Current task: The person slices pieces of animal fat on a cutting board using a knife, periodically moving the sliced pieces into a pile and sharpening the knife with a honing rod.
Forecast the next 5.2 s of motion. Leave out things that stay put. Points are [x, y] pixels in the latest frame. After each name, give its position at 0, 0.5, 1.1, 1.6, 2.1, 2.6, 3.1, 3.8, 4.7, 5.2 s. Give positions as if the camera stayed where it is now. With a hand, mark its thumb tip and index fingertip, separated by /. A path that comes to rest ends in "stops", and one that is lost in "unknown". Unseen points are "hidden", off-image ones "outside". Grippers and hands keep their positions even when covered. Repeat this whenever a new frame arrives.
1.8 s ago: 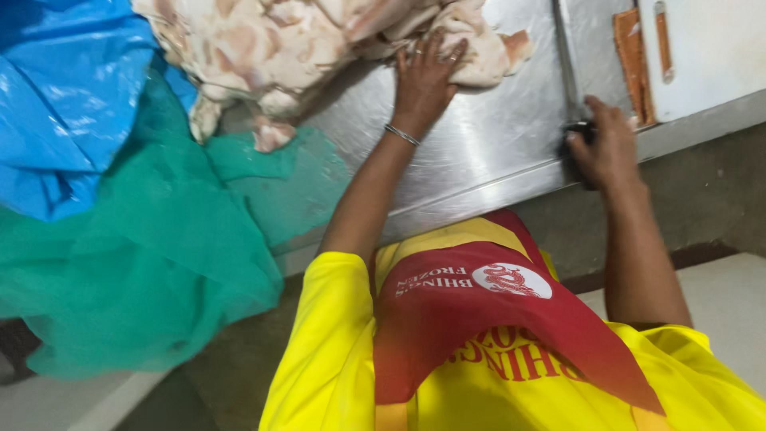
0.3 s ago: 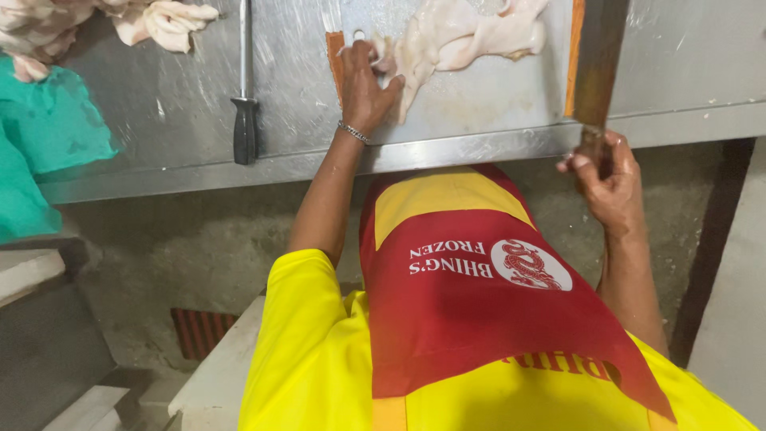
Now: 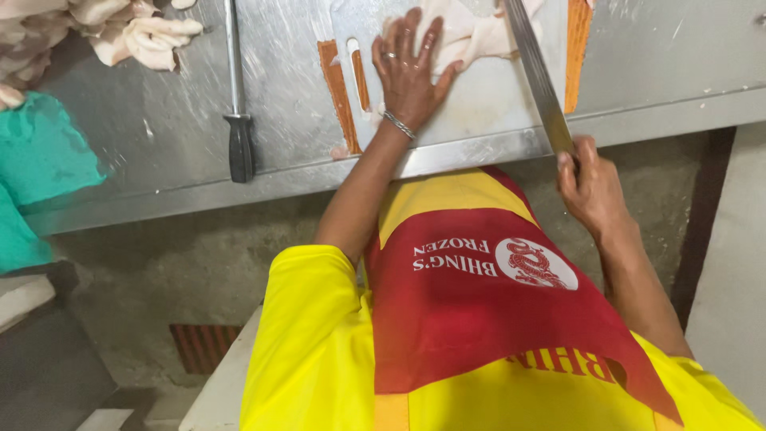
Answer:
large knife with wooden handle: [539, 78] [496, 16] [465, 13] [481, 53] [459, 39] [416, 29] [406, 56] [523, 70] outside outside
pale slab of fat: [467, 34] [470, 28] [468, 21] [436, 36] [417, 36] [406, 41] [397, 51] [432, 41] outside outside
left hand: [460, 62]/[438, 15] [467, 67]/[466, 37] [448, 62]/[440, 35] [433, 71]/[410, 35] [416, 74]/[387, 43] [408, 78]/[399, 54] [387, 97]/[379, 85] [394, 89]/[350, 34] [213, 128]/[196, 122] unknown
right hand: [562, 156]/[571, 140] [509, 73]/[524, 57] [486, 63]/[498, 35] [532, 123]/[542, 105] [483, 90]/[496, 77] [438, 63]/[448, 46] [456, 97]/[454, 70] [581, 125]/[591, 120] outside [401, 10]/[414, 37]

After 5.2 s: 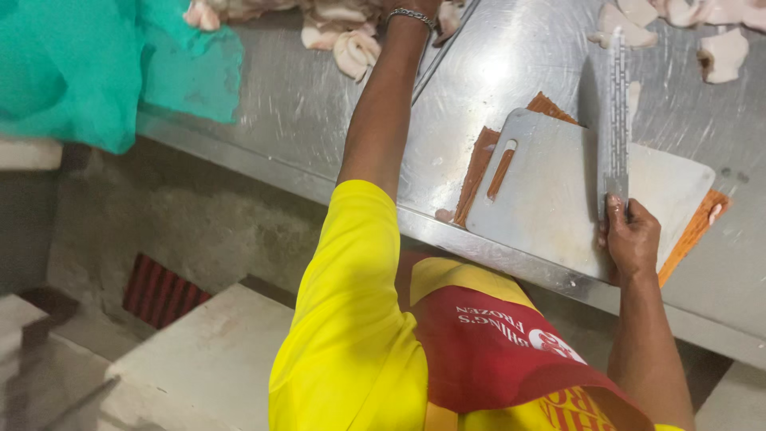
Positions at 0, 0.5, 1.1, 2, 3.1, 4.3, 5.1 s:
large knife with wooden handle: [615, 138] [640, 131] [743, 235] [612, 203] [567, 218] [677, 242] [601, 230]
small pinkish piece of fat: hidden hidden [624, 198] [587, 193] [576, 205] hidden [575, 204]
right hand: [613, 195]/[608, 216] [635, 192]/[634, 218] [730, 254]/[722, 274] [615, 245]/[632, 240] [585, 273]/[599, 266] [667, 289]/[672, 294] [634, 298]/[650, 295]

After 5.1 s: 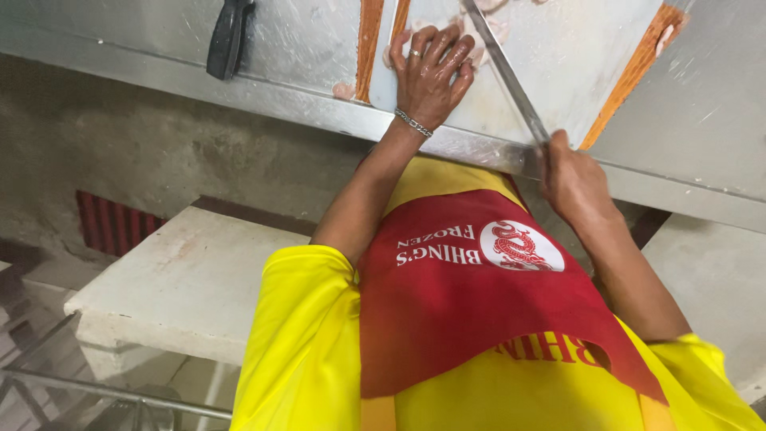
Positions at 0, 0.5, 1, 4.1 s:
large knife with wooden handle: [505, 72] [510, 75] [449, 90] outside
small pinkish piece of fat: [469, 36] [464, 41] [446, 36] hidden
left hand: [467, 62]/[471, 40] [453, 65]/[449, 24] [305, 118]/[290, 109] unknown
right hand: [540, 149]/[556, 142] [535, 132]/[546, 130] [512, 124]/[523, 120] [628, 43]/[616, 71]

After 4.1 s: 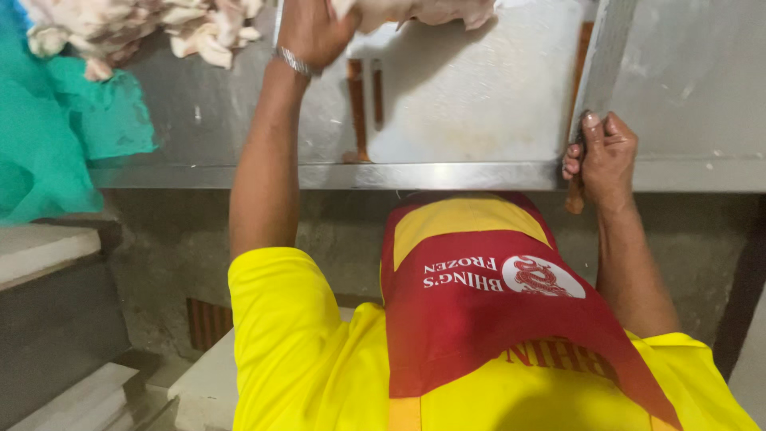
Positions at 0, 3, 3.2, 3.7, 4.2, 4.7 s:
large knife with wooden handle: [606, 60] [590, 103] [592, 104] [579, 72] [498, 64] [507, 96]
large sheet of fat: hidden [474, 86] [473, 75] [443, 85] [435, 83] [423, 93]
right hand: [588, 116]/[587, 137] [594, 182]/[607, 183] [597, 179]/[605, 180] [576, 117]/[584, 113] [517, 105]/[530, 81] [545, 162]/[559, 151]

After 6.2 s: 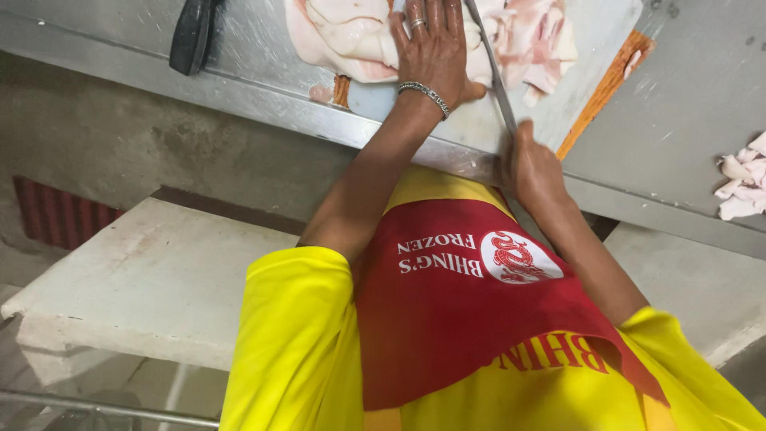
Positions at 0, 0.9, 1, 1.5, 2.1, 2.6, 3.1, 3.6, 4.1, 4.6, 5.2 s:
large knife with wooden handle: [493, 66] [544, 34] [455, 30] [468, 63] [492, 24] [445, 41] [442, 29] [543, 1] [454, 33] [449, 20] [429, 34]
large sheet of fat: [419, 36] [420, 28] [415, 28] [404, 28] [398, 30] [394, 40] [394, 40] [368, 29] stops
left hand: [476, 94]/outside [447, 96]/[393, 0] [449, 91]/[398, 1] [449, 81]/outside [448, 67]/outside [437, 95]/[405, 22] [440, 88]/[420, 19] [439, 60]/outside [441, 67]/[431, 2] [431, 69]/outside [411, 61]/outside
right hand: [509, 152]/[528, 127] [499, 86]/[505, 82] [471, 100]/[487, 76] [487, 148]/[504, 130] [486, 64]/[498, 62] [457, 115]/[475, 97] [455, 93]/[478, 62] [534, 23]/outside [464, 89]/[480, 63] [461, 63]/[474, 58] [438, 96]/[455, 71]

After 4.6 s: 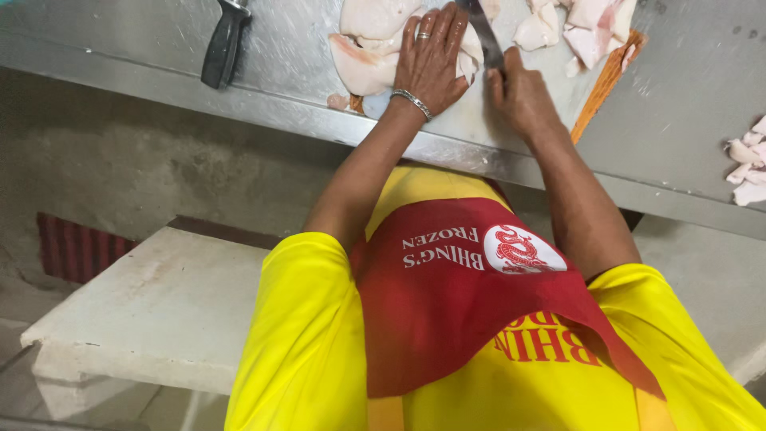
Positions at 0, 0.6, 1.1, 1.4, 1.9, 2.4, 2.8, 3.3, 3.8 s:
large knife with wooden handle: [481, 30] [462, 44] [474, 71] [526, 65] [524, 67] [511, 38] [554, 17] [597, 44] [531, 25]
large sheet of fat: [409, 42] [409, 39] [415, 38] [385, 41] [438, 28] [489, 45] [526, 44] [522, 51] [514, 56]
left hand: [463, 76]/[462, 7] [445, 69]/[431, 10] [434, 93]/[413, 11] [361, 84]/outside [441, 82]/[411, 20] [502, 74]/[471, 9] [537, 86]/[539, 34] [524, 87]/[508, 32] [518, 81]/[511, 35]
right hand: [493, 70]/[505, 65] [470, 102]/[487, 78] [496, 149]/[512, 143] [528, 131]/[540, 131] [538, 135]/[551, 131] [538, 99]/[551, 79] [561, 65]/[578, 52] [580, 114]/[591, 100] [540, 68]/[551, 52]

